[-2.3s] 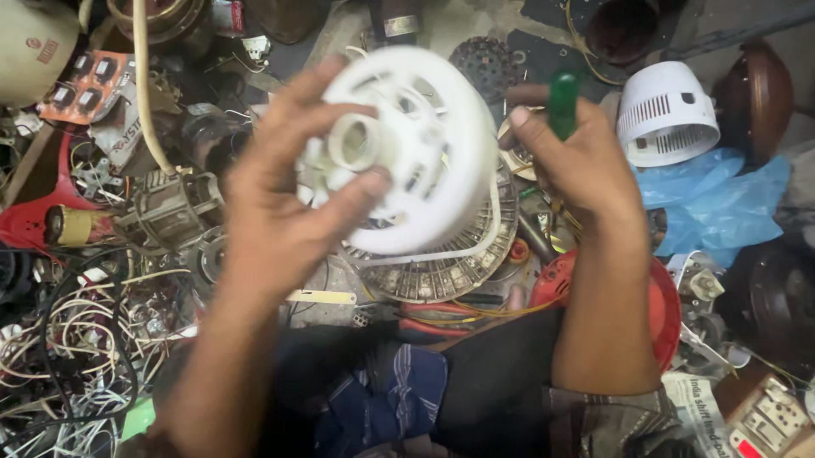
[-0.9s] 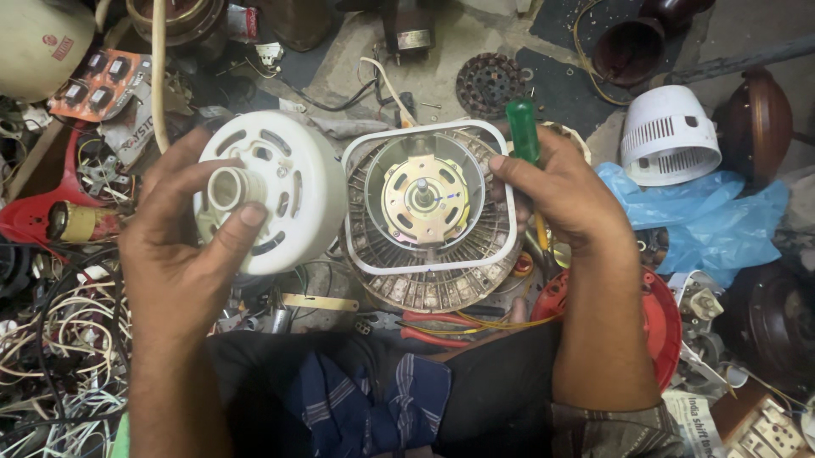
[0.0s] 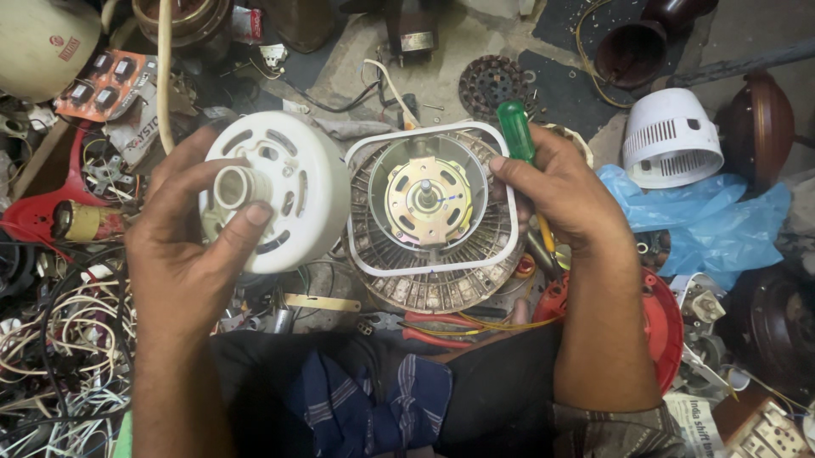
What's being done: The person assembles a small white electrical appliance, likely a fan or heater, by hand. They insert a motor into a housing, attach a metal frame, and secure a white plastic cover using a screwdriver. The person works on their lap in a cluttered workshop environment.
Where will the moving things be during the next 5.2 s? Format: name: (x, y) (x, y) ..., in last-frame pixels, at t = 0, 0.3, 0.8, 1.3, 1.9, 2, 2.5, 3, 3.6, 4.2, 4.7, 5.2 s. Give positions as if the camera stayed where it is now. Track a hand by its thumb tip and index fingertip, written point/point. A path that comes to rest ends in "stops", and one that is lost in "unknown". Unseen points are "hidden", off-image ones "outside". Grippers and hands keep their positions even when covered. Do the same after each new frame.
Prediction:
white slotted plastic motor cover: (273, 192) (340, 199) (419, 185) (421, 194) (413, 194) (413, 194) (411, 193) (409, 193) (405, 192) (399, 197) (398, 201) (396, 208)
green-handled screwdriver: (525, 163) (547, 150) (580, 127) (706, 90) (605, 128) (585, 138) (553, 145) (502, 135) (484, 125) (432, 147) (418, 180) (427, 188)
left hand: (263, 208)/(240, 171) (331, 223)/(312, 171) (417, 220)/(409, 159) (421, 223)/(406, 165) stops
right hand: (496, 164)/(489, 146) (522, 129)/(512, 122) (567, 98)/(552, 95) (710, 73)/(725, 53) (627, 140)/(630, 104) (585, 145)/(623, 100) (548, 159)/(617, 90) (503, 157)/(545, 58) (493, 132)/(523, 23) (436, 146)/(439, 28) (405, 169)/(386, 66) (412, 158)/(412, 50)

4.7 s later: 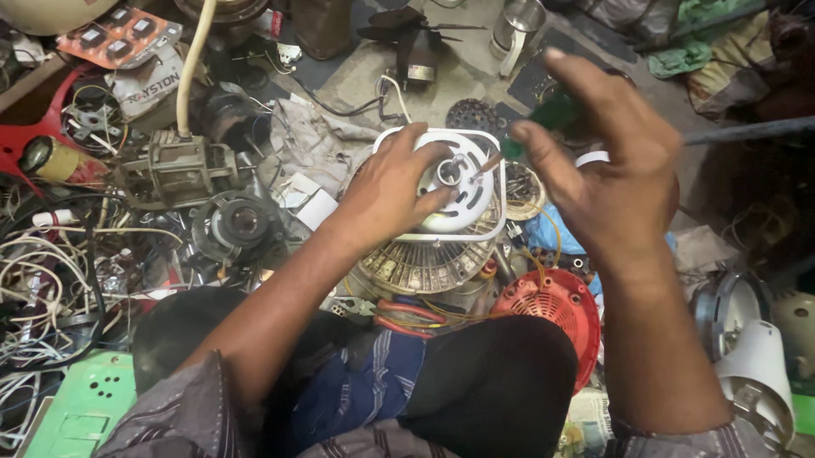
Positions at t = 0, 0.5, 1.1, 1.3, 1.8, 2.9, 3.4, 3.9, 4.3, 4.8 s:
white slotted plastic motor cover: (448, 181) (445, 185) (445, 186) (445, 186) (445, 186) (450, 188) (448, 188) (449, 182) (451, 173) (452, 164)
green-handled screwdriver: (535, 129) (537, 135) (529, 137) (527, 131) (527, 133) (535, 137) (532, 137) (538, 130) (568, 144) (573, 188)
left hand: (447, 197)/(447, 151) (447, 200)/(447, 154) (446, 200)/(446, 155) (447, 200)/(448, 155) (446, 201)/(447, 158) (447, 202)/(446, 159) (447, 202)/(447, 158) (386, 170)/(384, 124) (433, 232)/(397, 156) (437, 226)/(404, 154)
right hand: (519, 126)/(554, 57) (528, 119)/(569, 53) (531, 125)/(559, 56) (527, 126)/(561, 54) (523, 120)/(562, 46) (530, 129)/(558, 64) (528, 125)/(547, 69) (526, 122)/(561, 58) (570, 140)/(607, 114) (576, 185)/(599, 169)

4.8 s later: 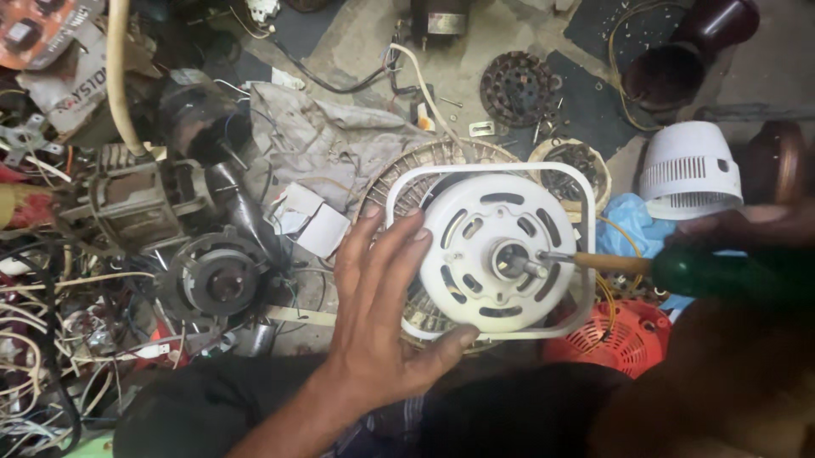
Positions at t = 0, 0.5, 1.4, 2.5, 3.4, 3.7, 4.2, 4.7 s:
green-handled screwdriver: (694, 271) (685, 275) (675, 306) (669, 299) (663, 283) (660, 280) stops
left hand: (472, 326)/(419, 235) (479, 327)/(433, 247) (492, 335)/(444, 240) (497, 342)/(446, 249) (479, 336)/(425, 196) (473, 338)/(406, 188) (448, 338)/(448, 170) (446, 333)/(441, 169)
right hand: (701, 268)/(751, 248) (692, 258)/(721, 238) (684, 272)/(695, 257) (690, 269)/(685, 259) (695, 268)/(679, 260) (696, 266)/(676, 261) (700, 263)/(674, 260) (708, 264)/(674, 263)

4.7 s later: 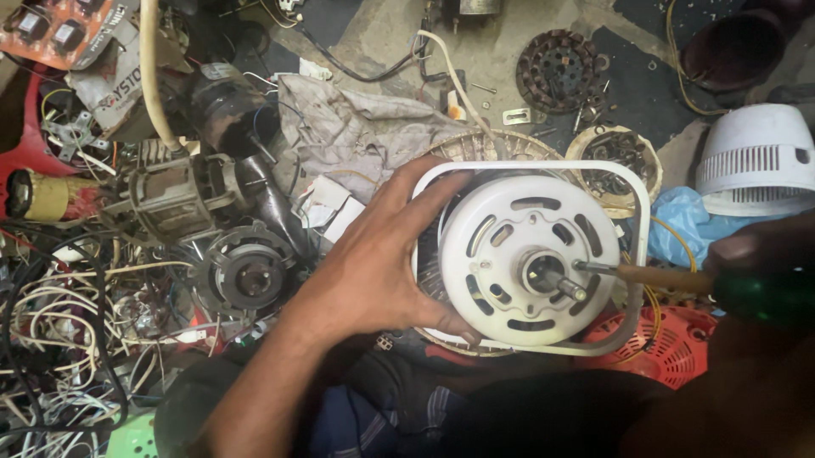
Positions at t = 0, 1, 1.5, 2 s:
white slotted plastic motor cover: (530, 261) (524, 261) (527, 267) (596, 310)
left hand: (467, 348)/(463, 172) (482, 371)/(465, 189) (485, 363)/(465, 196) (480, 395)/(434, 292)

